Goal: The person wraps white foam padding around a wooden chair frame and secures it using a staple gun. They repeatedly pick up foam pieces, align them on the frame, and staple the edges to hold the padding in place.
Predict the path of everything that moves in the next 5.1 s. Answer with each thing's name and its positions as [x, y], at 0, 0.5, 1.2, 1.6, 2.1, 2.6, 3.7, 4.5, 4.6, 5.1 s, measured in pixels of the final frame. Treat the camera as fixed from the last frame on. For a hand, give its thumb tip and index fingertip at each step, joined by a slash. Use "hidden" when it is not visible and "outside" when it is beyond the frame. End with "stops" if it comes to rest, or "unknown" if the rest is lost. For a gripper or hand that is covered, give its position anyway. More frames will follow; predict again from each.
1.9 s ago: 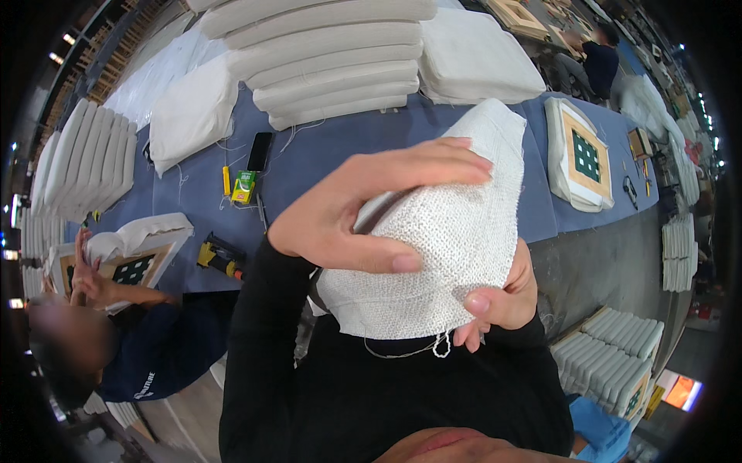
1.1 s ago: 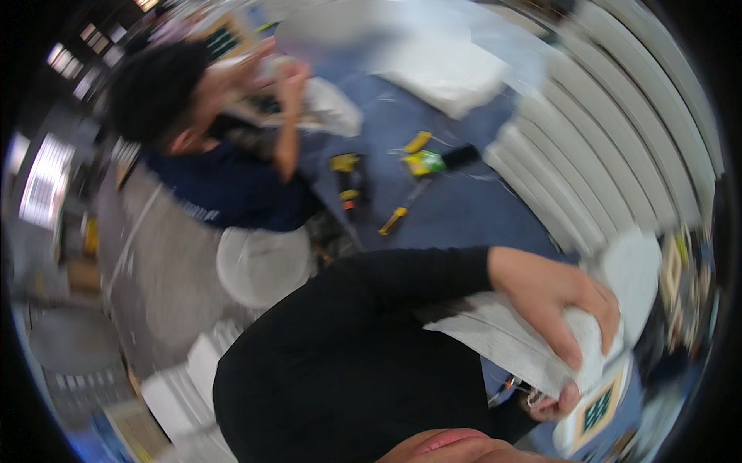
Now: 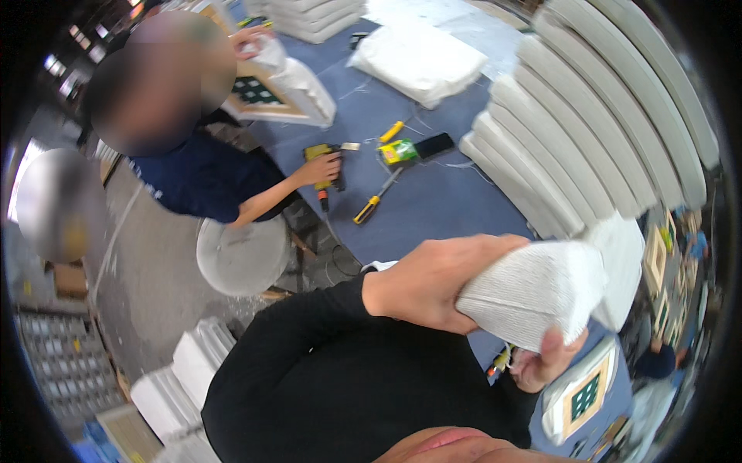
wooden seat frame with white padded cover: [536, 295] [546, 240] [547, 234] [549, 247] [541, 206] [540, 217] [515, 199] [532, 198] stops
yellow pneumatic staple gun: [501, 362] [501, 362] [501, 362] [501, 362] [501, 362] [501, 362] [527, 344] [538, 277] stops
left hand: [485, 323]/[528, 236] [512, 266]/[553, 191] [525, 254]/[567, 189] [524, 278]/[570, 196] [525, 232]/[533, 158] [523, 244]/[529, 175] [512, 184]/[510, 131] [517, 186]/[527, 133] stops
right hand: [556, 333]/[553, 278] [565, 262]/[544, 245] [543, 270]/[540, 226] [543, 280]/[546, 235] [513, 240]/[499, 235] [508, 250]/[495, 251] [519, 352]/[536, 350] [495, 283]/[524, 260] [494, 282]/[525, 259] [493, 286]/[530, 262]

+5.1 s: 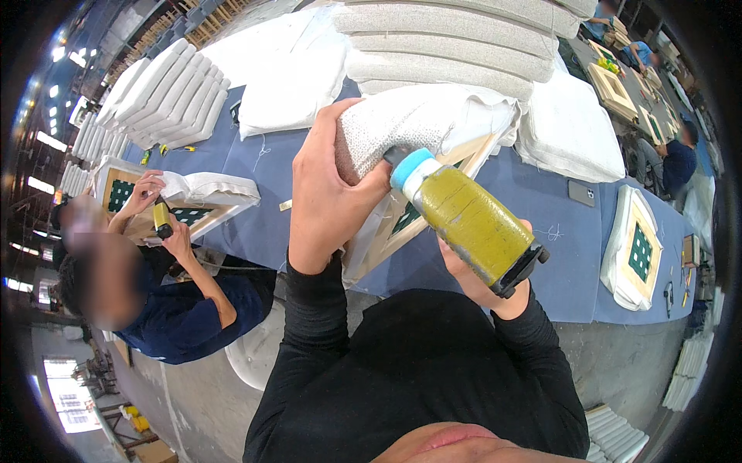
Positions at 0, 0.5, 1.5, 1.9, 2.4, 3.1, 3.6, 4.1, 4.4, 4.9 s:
wooden seat frame with white padded cover: [408, 150] [411, 149] [427, 182] [404, 178] [396, 178] [434, 195] [442, 212] [465, 209] [471, 190] [416, 171]
yellow pneumatic staple gun: [467, 222] [486, 211] [507, 280] stops
left hand: [382, 162]/[359, 106] [378, 162]/[353, 107] [386, 265]/[362, 213] [410, 403]/[391, 420] [391, 381]/[365, 392] [404, 231]/[406, 142] [385, 171]/[394, 151] [380, 252]/[371, 223] [390, 243]/[382, 214] [356, 221]/[337, 151]
right hand: [436, 253]/[451, 209] [456, 241]/[462, 211] [460, 192]/[476, 127] [447, 170]/[455, 99] [443, 176]/[438, 104] [442, 204]/[457, 147] [489, 175]/[515, 138] [565, 170]/[588, 148] [587, 167]/[602, 152] [568, 201]/[587, 190]

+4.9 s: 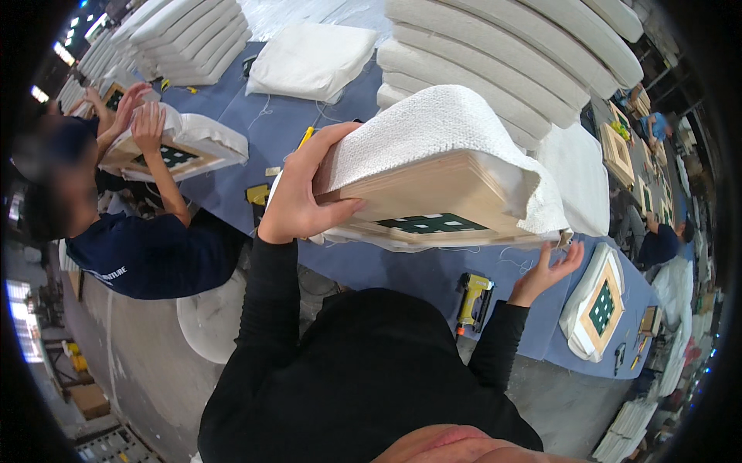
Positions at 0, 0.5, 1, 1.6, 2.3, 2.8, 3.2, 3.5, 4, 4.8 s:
wooden seat frame with white padded cover: [435, 174] [446, 180] [452, 185] [429, 202] [399, 229] [420, 244] [413, 240] [447, 254] [442, 253] [482, 220]
left hand: [359, 206]/[361, 129] [412, 178]/[427, 130] [409, 206]/[426, 190] [292, 205]/[312, 194] [263, 208]/[261, 196] [231, 229]/[252, 200] [238, 229]/[265, 208] [267, 245]/[272, 223] [248, 244]/[271, 227] [489, 195]/[491, 177]
right hand: [556, 243]/[575, 238] [499, 224]/[552, 179] [501, 225]/[552, 179] [530, 244]/[569, 210] [470, 255]/[490, 248] [465, 261]/[469, 257] [521, 302]/[499, 300] [536, 266]/[512, 291] [543, 265]/[516, 300] [512, 237]/[491, 269]

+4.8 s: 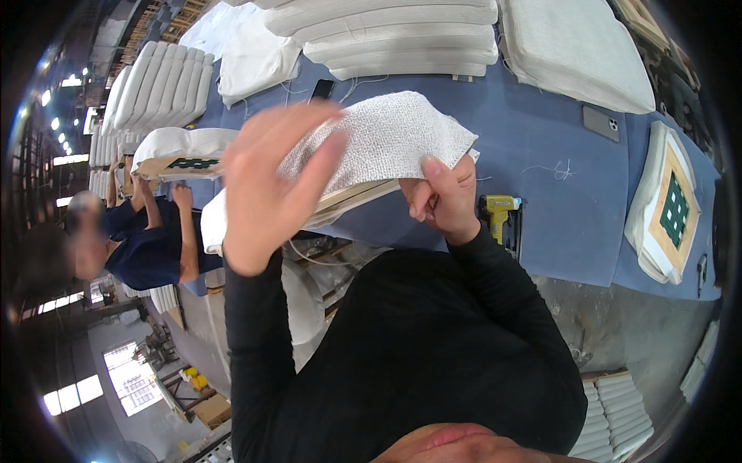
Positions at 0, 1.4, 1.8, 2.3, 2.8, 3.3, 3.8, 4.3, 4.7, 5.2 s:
wooden seat frame with white padded cover: [365, 156] [286, 200] [316, 172] [354, 190] [390, 195] [379, 187] [377, 189] [374, 185] [365, 182] [366, 194]
small clear plastic gauge with taped ends: hidden hidden [497, 152] [506, 136] [506, 136] [506, 136] [506, 149] [467, 178] [446, 170] [445, 172]
left hand: [324, 135]/[322, 110] [418, 204]/[409, 120] [418, 129]/[405, 70] [416, 129]/[411, 106] [431, 206]/[418, 141] [436, 212]/[421, 152] [436, 210]/[420, 150] [428, 210]/[419, 149] stops
right hand: [426, 158]/[416, 210] [482, 113]/[489, 99] [504, 158]/[496, 160] [452, 164]/[404, 191] [437, 223]/[417, 173] [515, 189]/[490, 182] [505, 153]/[510, 144] [465, 168]/[473, 198] [445, 163]/[466, 195] [444, 160]/[465, 194]

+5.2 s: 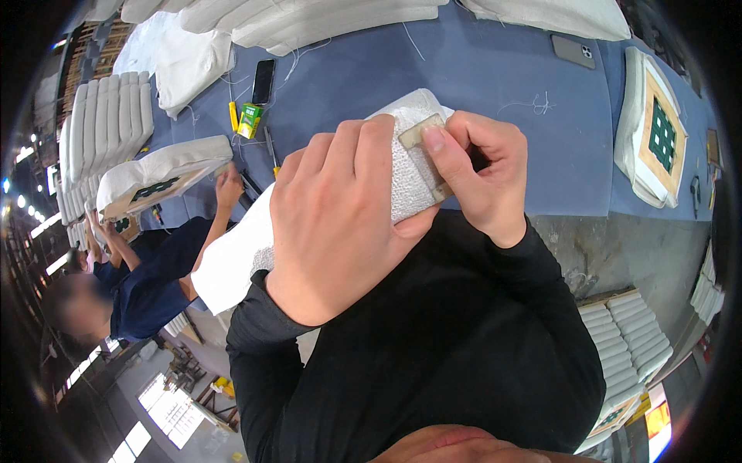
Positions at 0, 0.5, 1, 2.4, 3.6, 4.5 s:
wooden seat frame with white padded cover: [336, 194] [286, 173] [288, 169] [289, 186] [317, 134] [301, 149]
yellow pneumatic staple gun: [483, 184] [483, 184] [487, 166] [447, 185] [449, 206] [449, 206]
small clear plastic gauge with taped ends: [429, 156] [502, 92] [490, 127] [490, 127] [490, 127] hidden
left hand: [409, 196]/[392, 129] [408, 126]/[411, 61] [379, 65]/[367, 19] [357, 86]/[361, 17] [263, 207]/[219, 182] [263, 221]/[242, 189]
right hand: [421, 134]/[453, 167] [510, 88]/[496, 92] [478, 180]/[490, 159] [429, 165]/[414, 146] [301, 215]/[295, 215] [301, 197]/[304, 192]

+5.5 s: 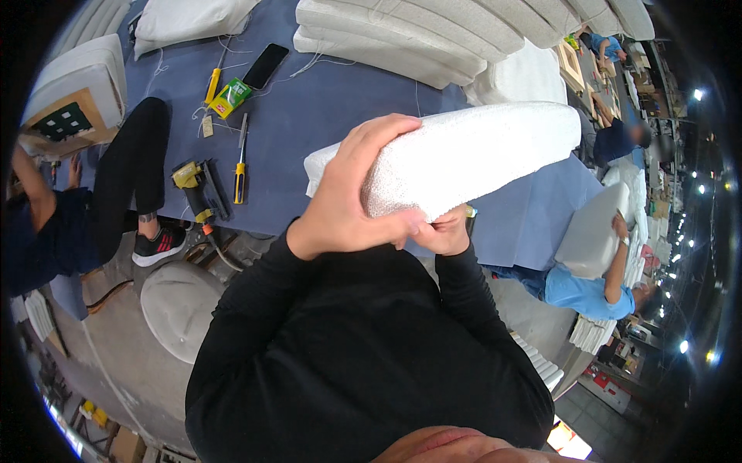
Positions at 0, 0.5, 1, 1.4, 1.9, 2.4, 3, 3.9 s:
wooden seat frame with white padded cover: [458, 156] [467, 171] [474, 194] [471, 193] [473, 181] [465, 180] [471, 178] [422, 111]
small clear plastic gauge with taped ends: hidden hidden hidden hidden [448, 246] [434, 200] [420, 192] [399, 173]
left hand: [414, 216]/[411, 126] [427, 225]/[410, 145] [431, 235]/[427, 167] [428, 233]/[425, 168] [420, 224]/[422, 156] [414, 225]/[422, 160] [416, 219]/[417, 157] [366, 87]/[342, 23]
right hand: [402, 224]/[397, 209] [382, 225]/[392, 198] [430, 190]/[430, 171] [440, 187]/[442, 183] [450, 254]/[457, 263] [438, 213]/[459, 235] [430, 208]/[452, 228] [429, 204]/[437, 190]

